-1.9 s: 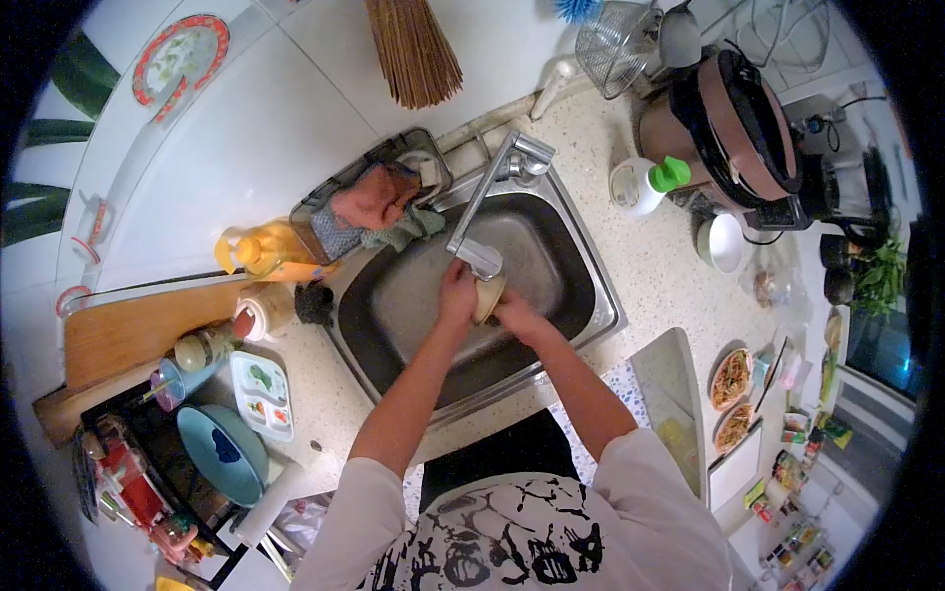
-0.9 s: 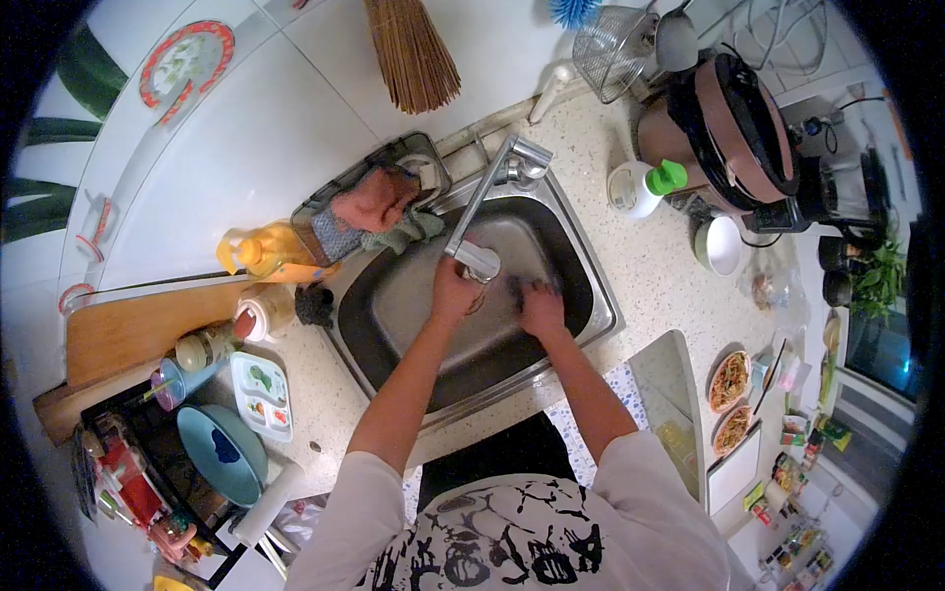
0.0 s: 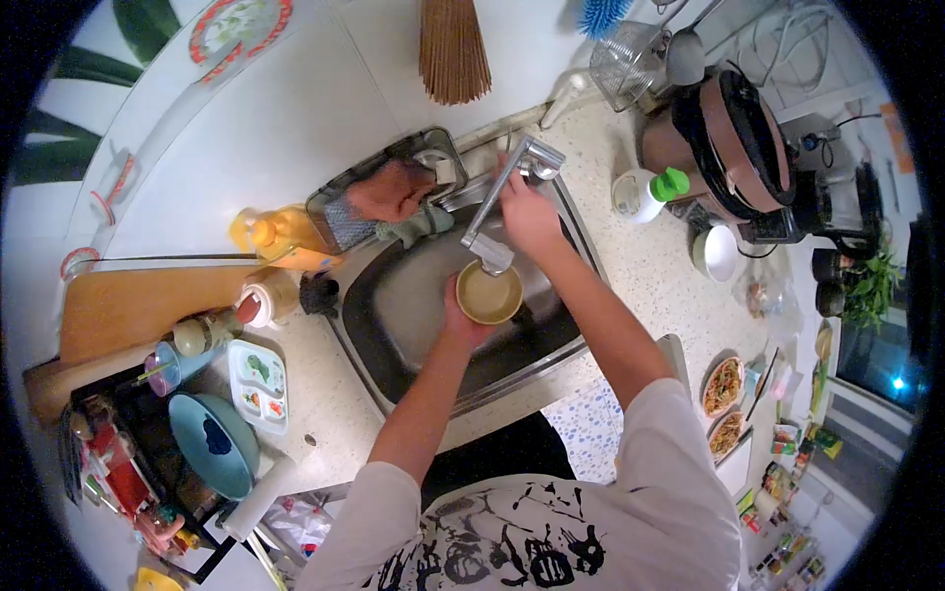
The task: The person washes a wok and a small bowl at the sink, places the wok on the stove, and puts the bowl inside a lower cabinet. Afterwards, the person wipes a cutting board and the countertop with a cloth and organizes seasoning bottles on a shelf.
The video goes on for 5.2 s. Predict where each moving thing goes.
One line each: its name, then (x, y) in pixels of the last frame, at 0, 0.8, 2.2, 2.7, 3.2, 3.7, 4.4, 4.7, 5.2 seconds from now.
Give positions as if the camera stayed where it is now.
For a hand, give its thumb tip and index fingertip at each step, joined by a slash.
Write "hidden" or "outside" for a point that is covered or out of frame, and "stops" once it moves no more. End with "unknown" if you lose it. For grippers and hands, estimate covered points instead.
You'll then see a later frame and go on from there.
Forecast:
small yellow bowl: (489, 291) (457, 315) (638, 460) (654, 462) (650, 457) (651, 463) (627, 484) (631, 456) (629, 364)
grey cabinet door: hidden hidden hidden (667, 449) (635, 492) (643, 493) stops
grey cabinet door: hidden hidden hidden hidden hidden hidden (671, 422) (638, 411) (609, 379)
left hand: (455, 274)/(489, 264) (422, 330)/(427, 324) (634, 466)/(625, 466) (652, 466)/(642, 467) (646, 460)/(640, 459) (650, 465)/(642, 460) (675, 416)/(680, 418) (611, 432)/(618, 437) (565, 397)/(570, 395)
right hand: (510, 205)/(504, 176) (480, 322)/(473, 320) (675, 478)/(675, 464) (691, 468)/(700, 459) (629, 531)/(627, 529) (645, 477)/(642, 474) (625, 494)/(620, 494) (629, 467)/(624, 468) (629, 375)/(625, 378)

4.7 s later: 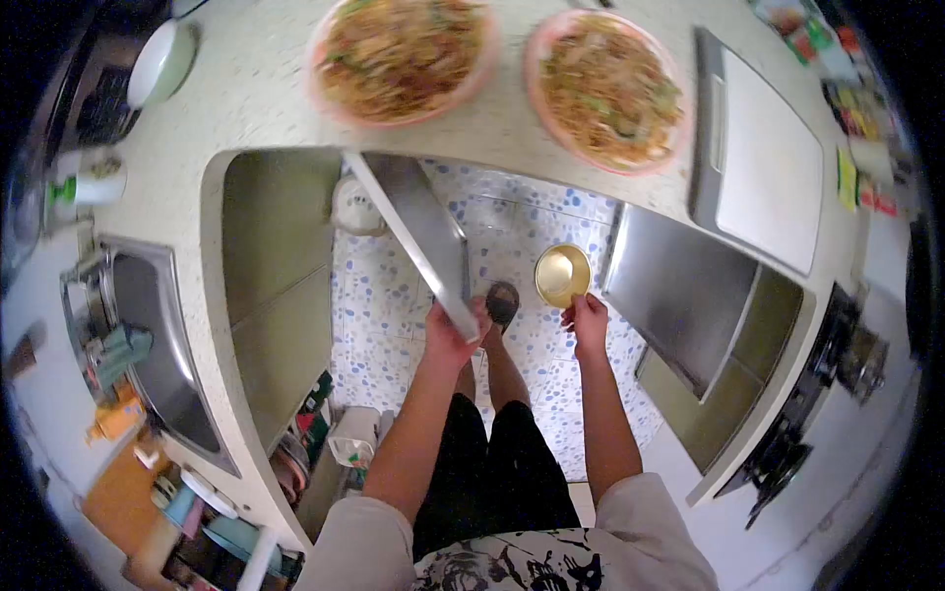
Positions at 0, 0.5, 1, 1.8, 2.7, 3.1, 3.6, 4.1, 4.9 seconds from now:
small yellow bowl: (563, 275) (441, 167) hidden hidden hidden hidden hidden hidden hidden
grey cabinet door: (679, 295) (679, 295) (679, 295) (680, 294) (629, 241) (589, 201) (611, 193) hidden hidden
grey cabinet door: (416, 236) (339, 247) (349, 237) (431, 236) (515, 198) hidden hidden hidden hidden
left hand: (440, 293)/(465, 287) (328, 317)/(339, 306) (322, 317)/(338, 310) (465, 288)/(484, 287) (480, 286)/(491, 278) (394, 357)/(417, 333) (333, 425)/(350, 395) (243, 484)/(246, 458) (111, 373)/(117, 366)
right hand: (576, 293)/(570, 301) (457, 177)/(458, 185) (440, 124)/(446, 127) (670, 359)/(699, 348) (627, 273)/(608, 269) (648, 203)/(612, 177) (638, 186)/(611, 157) (562, 264)/(511, 257) (151, 405)/(158, 409)

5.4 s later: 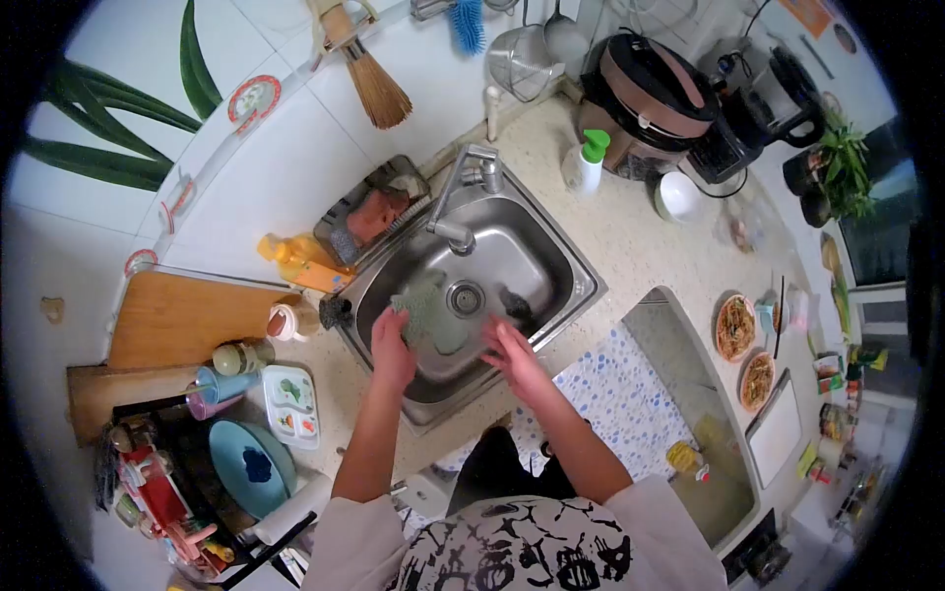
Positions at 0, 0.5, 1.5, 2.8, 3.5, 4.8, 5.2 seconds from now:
green cloth: (430, 313) (497, 365) (732, 494) (781, 463) (802, 448) (789, 459) (814, 452)
white and grey cutting board: (774, 433) (774, 433) (774, 433) (774, 434) (794, 439) (790, 432) (819, 445)
left hand: (399, 315)/(408, 300) (471, 350)/(474, 353) (712, 531)/(727, 518) (780, 420)/(773, 412) (802, 425)/(798, 423) (825, 432)/(823, 429) (834, 433)/(833, 430)
right hand: (502, 328)/(488, 324) (512, 341)/(524, 352) (734, 500)/(734, 481) (778, 467)/(786, 463) (798, 452)/(806, 446) (786, 465)/(794, 459) (811, 466)/(820, 456)

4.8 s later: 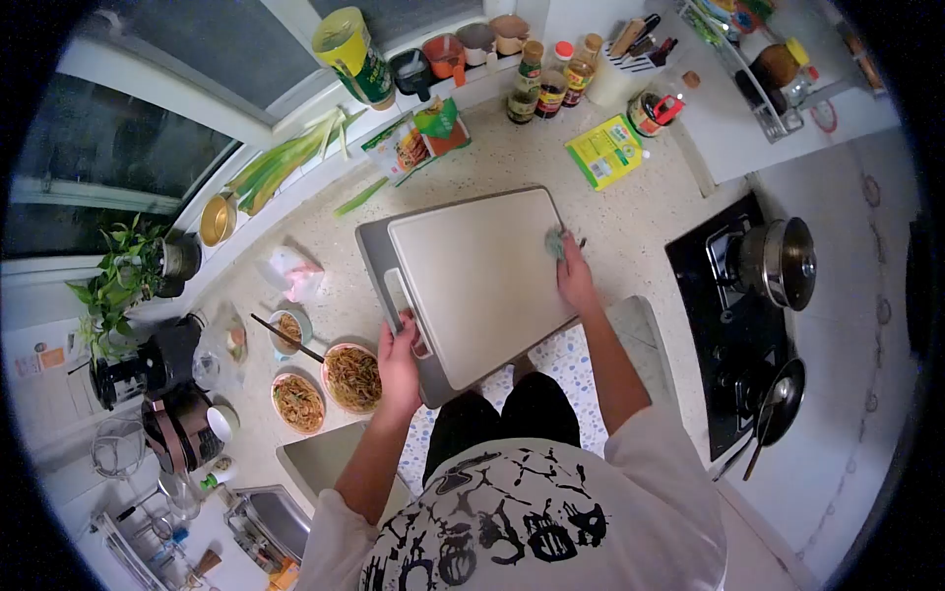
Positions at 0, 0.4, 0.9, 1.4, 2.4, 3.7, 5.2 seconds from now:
green cloth: (557, 244) (444, 356) (529, 312) (495, 308) (618, 16) (574, 52) (607, 22)
white and grey cutting board: (470, 290) (480, 287) (464, 266) (492, 241) outside outside outside
left hand: (410, 325)/(410, 317) (413, 304)/(413, 298) (448, 295)/(443, 265) (465, 263)/(467, 213) unknown
right hand: (563, 259)/(564, 231) (467, 377)/(453, 352) (525, 335)/(525, 308) (492, 320)/(491, 295) (603, 10)/outside (561, 44)/(576, 33) outside/(609, 12)

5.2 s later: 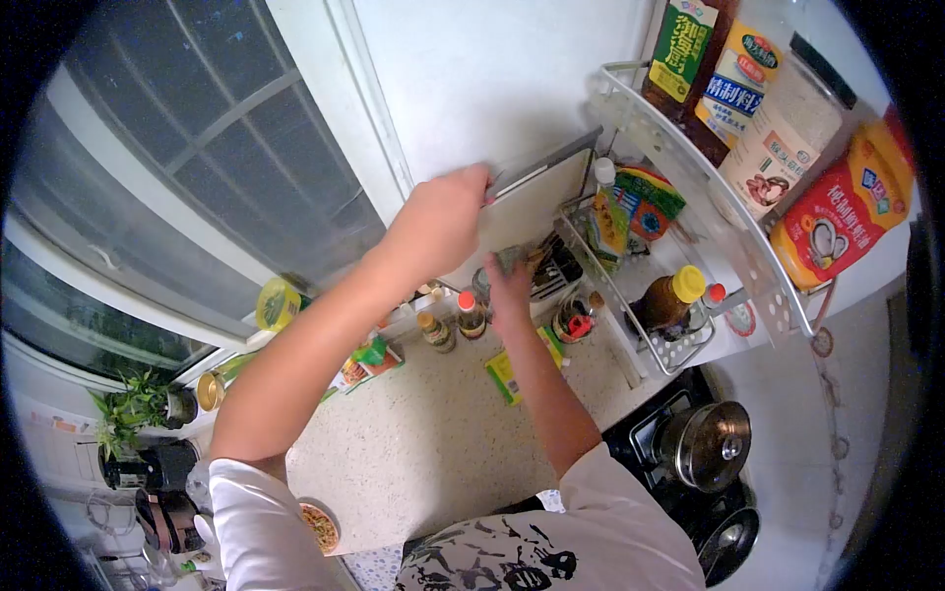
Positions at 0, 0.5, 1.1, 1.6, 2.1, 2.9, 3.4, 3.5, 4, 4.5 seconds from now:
green cloth: (502, 266) (516, 254) (507, 341) (501, 421) stops
white and grey cutting board: (529, 199) (546, 196) (521, 236) stops
red-capped bottle with yellow label: (470, 316) (470, 316) (470, 316) (470, 316) (470, 323) (795, 249) (683, 23) (679, 32) (695, 18) (664, 12)
gold-capped bottle with green label: (434, 331) (434, 331) (434, 331) (433, 334) (431, 329) (397, 393) (377, 398) (378, 393) (430, 357) (455, 345)
left hand: (474, 203)/(478, 189) (503, 208)/(506, 189) (487, 229)/(486, 201) (446, 352)/(410, 322) (448, 341)/(425, 320) (418, 423)/(377, 374) (404, 435)/(351, 373) (405, 433)/(354, 367) (456, 406)/(406, 323) (485, 395)/(434, 308)
right hand: (485, 254)/(509, 249) (495, 249)/(517, 238) (497, 344)/(510, 333) (483, 384)/(489, 362) (455, 323)/(467, 308) unknown

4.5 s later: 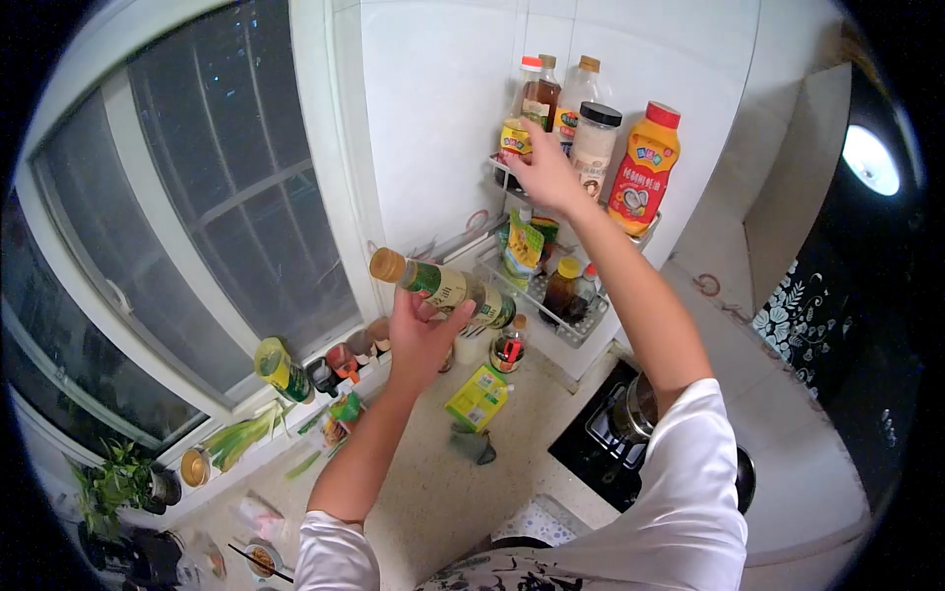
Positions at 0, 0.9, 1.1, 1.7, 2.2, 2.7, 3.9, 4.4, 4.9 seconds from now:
gold-capped bottle with green label: (446, 291) (556, 99) (540, 105) (551, 113) (557, 131) (557, 131) (557, 131) (557, 131) hidden
orange and red oyster sauce bottle: (644, 170) (644, 170) (644, 170) (644, 170) (653, 146) (628, 153) (611, 154) (611, 154) hidden
white jar with black lid: (592, 151) (592, 151) (592, 151) (592, 151) (592, 151) (592, 151) (650, 178) (633, 179) hidden
left hand: (468, 306)/(435, 268) (439, 265)/(425, 219) (439, 304)/(423, 260) (451, 334)/(447, 301) (461, 338)/(464, 318) (469, 344)/(478, 332) (470, 358)/(478, 345) (425, 380)/(429, 372) (412, 419)/(417, 411)
right hand: (505, 164)/(515, 129) (536, 117)/(584, 71) (528, 124)/(567, 64) (543, 146)/(541, 95) (620, 160)/(623, 113) (625, 162)/(653, 110) (644, 174)/(683, 130) (612, 232)/(650, 208) (435, 340)/(449, 322)

